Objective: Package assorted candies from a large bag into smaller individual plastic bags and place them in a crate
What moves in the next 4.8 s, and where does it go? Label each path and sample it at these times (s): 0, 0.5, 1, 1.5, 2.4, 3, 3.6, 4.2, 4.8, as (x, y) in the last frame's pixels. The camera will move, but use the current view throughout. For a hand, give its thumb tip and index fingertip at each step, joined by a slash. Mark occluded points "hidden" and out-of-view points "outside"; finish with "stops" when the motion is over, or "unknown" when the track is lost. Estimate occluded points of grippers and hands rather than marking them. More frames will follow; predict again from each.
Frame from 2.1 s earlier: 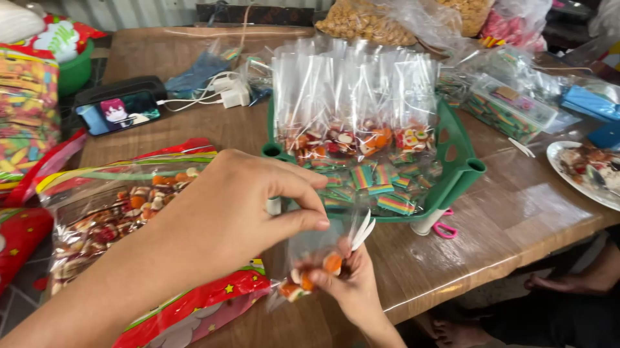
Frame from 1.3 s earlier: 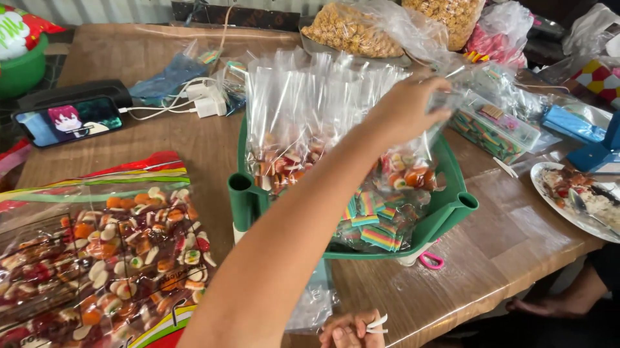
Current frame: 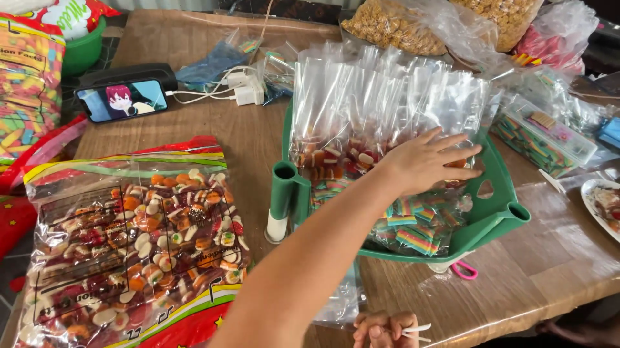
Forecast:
small clear candy bag: (453, 121) (451, 140) stops
white plastic tweezers: (415, 332) (424, 323) (403, 337) (389, 302) (371, 293) outside outside (340, 344) outside
small clear candy bag: hidden hidden hidden (324, 279) (309, 276) outside outside (91, 335) (174, 225)
left hand: (436, 170)/(477, 172) (313, 309)/(315, 314) (310, 306)/(316, 307) (319, 281)/(318, 286) (304, 273)/(298, 273) outside outside outside (170, 249)/(174, 247)
right hand: (377, 325)/(392, 334) (380, 320)/(396, 329) (361, 319)/(387, 333) (345, 306)/(380, 312) (341, 305)/(369, 305) outside/(376, 343) outside outside/(325, 341) outside

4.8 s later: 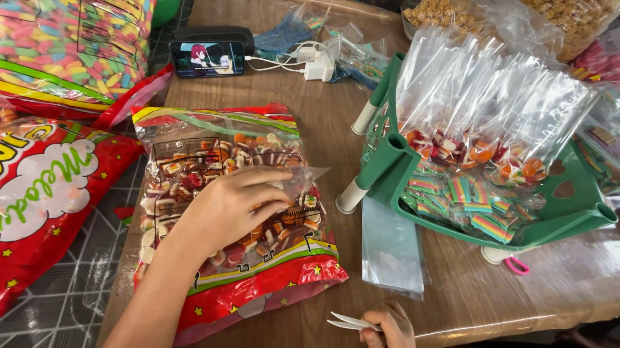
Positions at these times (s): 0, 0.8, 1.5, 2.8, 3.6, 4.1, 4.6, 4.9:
white plastic tweezers: (355, 323) (286, 337) (295, 343) (335, 124) (318, 156) (267, 284) (324, 337) (311, 290)
small clear candy bag: (289, 184) (250, 166) (235, 137) (238, 163) (220, 174) (242, 194) (246, 186) (255, 192)
large red-edged bag of assorted gummies: (235, 213) (235, 213) (235, 213) (250, 214) (241, 218) (235, 221) (240, 219) (240, 219)
left hand: (285, 205)/(285, 203) (231, 200)/(234, 190) (182, 156)/(181, 149) (180, 147)/(188, 151) (180, 148)/(175, 142) (197, 165)/(197, 163) (217, 167)/(215, 160) (235, 172)/(235, 166)
right hand: (368, 328)/(366, 327) (293, 338)/(302, 325) (307, 338)/(306, 331) (304, 130)/(319, 140) (286, 181)/(306, 177) (262, 239)/(281, 254) (331, 340)/(334, 322) (311, 293)/(321, 285)

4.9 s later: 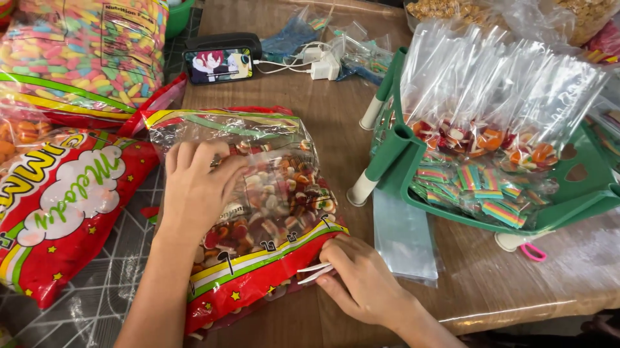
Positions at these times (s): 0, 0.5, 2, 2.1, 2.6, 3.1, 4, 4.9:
white plastic tweezers: (318, 273) (331, 284) (311, 276) (310, 273) (324, 275) (321, 282) (321, 188) (302, 289)
small clear candy bag: (262, 184) (236, 170) (312, 193) (319, 188) (301, 187) (302, 187) (309, 194) (303, 188)
left hand: (242, 166)/(242, 160) (206, 146)/(205, 146) (299, 204)/(292, 203) (305, 197)/(301, 196) (292, 196)/(286, 197) (292, 196)/(289, 196) (302, 208)/(299, 205) (294, 200)/(291, 201)
right hand: (318, 275)/(327, 268) (346, 296)/(335, 276) (332, 269)/(322, 272) (329, 264)/(328, 274) (339, 273)/(326, 273) (322, 289)/(323, 279) (333, 197)/(321, 183) (314, 292)/(307, 288)

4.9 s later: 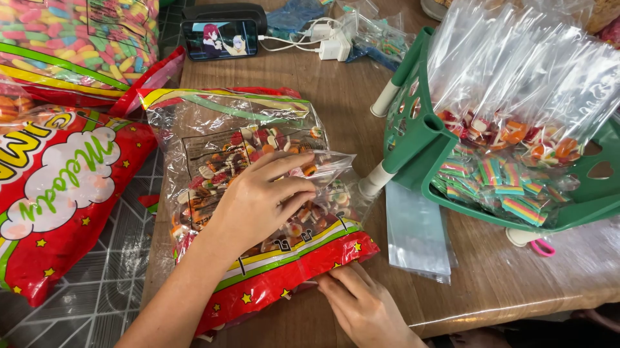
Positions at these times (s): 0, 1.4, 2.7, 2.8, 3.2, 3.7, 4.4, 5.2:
white plastic tweezers: (315, 282) (331, 275) (361, 194) (367, 243) (329, 274) (339, 269) (374, 276) (386, 187)
small clear candy bag: (322, 179) (322, 176) (321, 182) (320, 181) (321, 183) (321, 184) (326, 186) (346, 187)
left hand: (312, 191)/(309, 192) (310, 190)/(309, 189) (314, 196)/(312, 193) (314, 193)/(312, 192) (314, 193)/(312, 191) (315, 195)/(313, 193) (316, 195)/(314, 194) (334, 199)/(336, 197)
right hand: (328, 286)/(320, 282) (348, 282)/(340, 270) (376, 199)/(373, 189) (383, 246)/(376, 234) (353, 277)/(335, 270) (361, 265)/(354, 261) (391, 273)/(378, 269) (399, 191)/(395, 184)

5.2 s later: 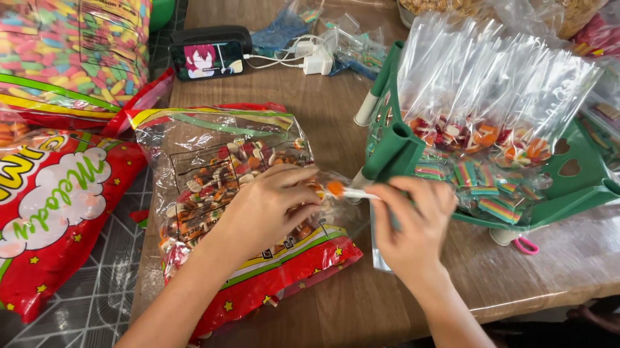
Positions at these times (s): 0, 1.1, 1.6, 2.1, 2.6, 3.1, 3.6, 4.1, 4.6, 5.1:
white plastic tweezers: (359, 193) (296, 304) (297, 286) (312, 291) (295, 183) (308, 235) (286, 302) (287, 296) (288, 300) (322, 279)
small clear candy bag: (325, 195) (247, 174) (250, 195) (243, 195) (272, 206) (251, 197) stops
left hand: (313, 208)/(315, 205) (244, 178)/(242, 171) (247, 202)/(247, 202) (231, 207)/(234, 208) (261, 225)/(260, 225) (248, 207)/(244, 210) (246, 210)/(246, 210) (251, 211)/(249, 210) stops
right hand: (372, 197)/(368, 191) (308, 307)/(302, 295) (309, 289)/(303, 283) (330, 287)/(325, 285) (313, 183)/(303, 177) (340, 238)/(331, 223) (296, 306)/(291, 292) (300, 295)/(294, 292) (300, 306)/(294, 292) (345, 274)/(338, 270)

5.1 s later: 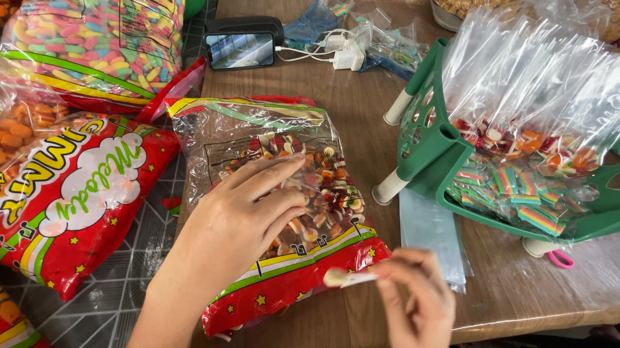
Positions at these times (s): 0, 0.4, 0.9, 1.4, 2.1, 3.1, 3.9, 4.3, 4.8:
white plastic tweezers: (358, 278) (332, 174) (319, 291) (335, 290) (336, 162) (358, 272) (419, 214) (428, 135) (320, 287)
small clear candy bag: (300, 189) (296, 188) (292, 190) (295, 189) (307, 191) (335, 175) (355, 164) (370, 168) (392, 165)
left hand: (299, 207)/(295, 207) (292, 207)/(290, 204) (291, 200)/(286, 199) (293, 199)/(289, 202) (295, 204)/(299, 192) (335, 152)/(339, 144) (358, 144)/(357, 136) (382, 160)/(380, 158) (397, 156)/(391, 154)
right hand: (383, 276)/(375, 270) (353, 180)/(347, 167) (322, 293)/(321, 283) (353, 290)/(349, 284) (350, 161)/(342, 157) (377, 267)/(364, 269) (441, 208)/(426, 204) (444, 136)/(438, 124) (338, 285)/(324, 285)

